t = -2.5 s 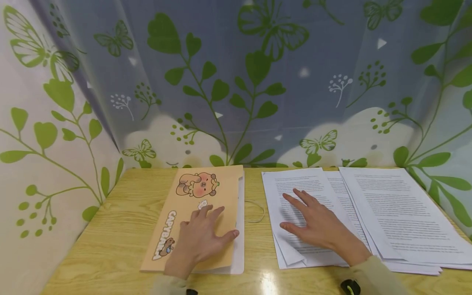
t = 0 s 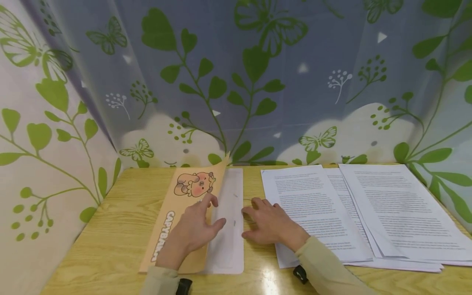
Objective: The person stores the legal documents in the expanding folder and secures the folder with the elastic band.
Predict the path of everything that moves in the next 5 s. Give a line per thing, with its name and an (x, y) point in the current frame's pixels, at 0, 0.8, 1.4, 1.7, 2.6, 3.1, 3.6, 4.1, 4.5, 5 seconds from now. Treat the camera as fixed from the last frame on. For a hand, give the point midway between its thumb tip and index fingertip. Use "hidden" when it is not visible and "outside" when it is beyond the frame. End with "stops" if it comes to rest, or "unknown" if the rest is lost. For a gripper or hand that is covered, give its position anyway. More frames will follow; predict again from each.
left hand: (222, 210) (202, 200) (203, 201) (206, 201) stops
right hand: (242, 218) (242, 218) (250, 213) (263, 210) (302, 203) (318, 202) (323, 203) (326, 203) (326, 201) (333, 197)

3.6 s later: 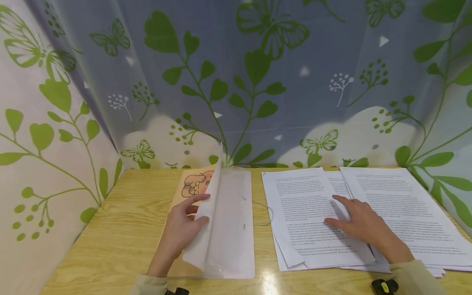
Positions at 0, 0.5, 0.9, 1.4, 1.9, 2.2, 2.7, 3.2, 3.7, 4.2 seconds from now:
stapled printed document with folded corner: (312, 216) (315, 216) (316, 214) (315, 213) (323, 200) (318, 197) (298, 197) (280, 197) (269, 199) (258, 203)
right hand: (324, 206) (327, 205) (327, 203) (334, 200) (344, 193) (339, 191) (321, 191) (307, 191) (296, 192) (286, 194)

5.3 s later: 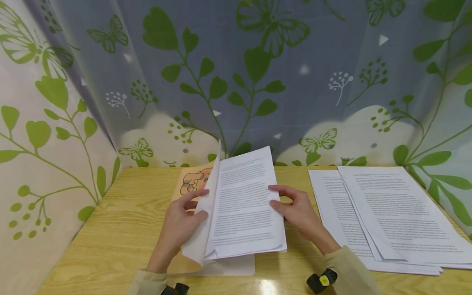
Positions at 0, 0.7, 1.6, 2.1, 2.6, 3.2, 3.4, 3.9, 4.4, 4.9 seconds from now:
stapled printed document with folded corner: (244, 202) (233, 203) (226, 205) (223, 205) (222, 204) (220, 206) stops
right hand: (269, 192) (257, 192) (245, 194) (241, 195) (237, 196) (232, 198) (230, 198) (227, 198) (234, 196) (248, 195)

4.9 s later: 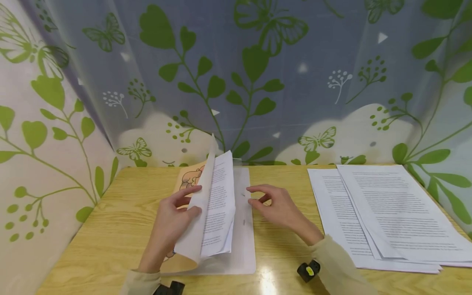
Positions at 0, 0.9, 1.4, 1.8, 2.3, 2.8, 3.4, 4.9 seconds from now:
stapled printed document: (396, 212) (396, 212) (396, 212) (396, 212) (396, 212) (396, 212) (396, 212) (385, 216)
right hand: (247, 194) (282, 192) (304, 191) (320, 191) (340, 195) (359, 199) (385, 204) (408, 217)

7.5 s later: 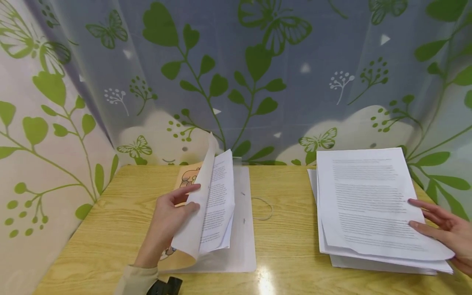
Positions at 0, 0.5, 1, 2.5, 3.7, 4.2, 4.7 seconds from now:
stapled printed document: (372, 203) (352, 202) (334, 204) (297, 208) (282, 203) (275, 198) (268, 197)
right hand: (400, 208) (380, 206) (362, 206) (325, 200) (308, 195) (302, 193) (296, 191)

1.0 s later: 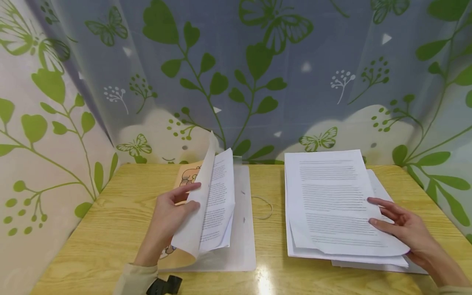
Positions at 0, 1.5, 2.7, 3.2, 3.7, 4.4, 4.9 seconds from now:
stapled printed document: (334, 203) (297, 207) (282, 202) (275, 197) (269, 196) (262, 197) (258, 197)
right hand: (362, 205) (325, 200) (308, 194) (302, 192) (296, 191) (291, 191) (287, 192)

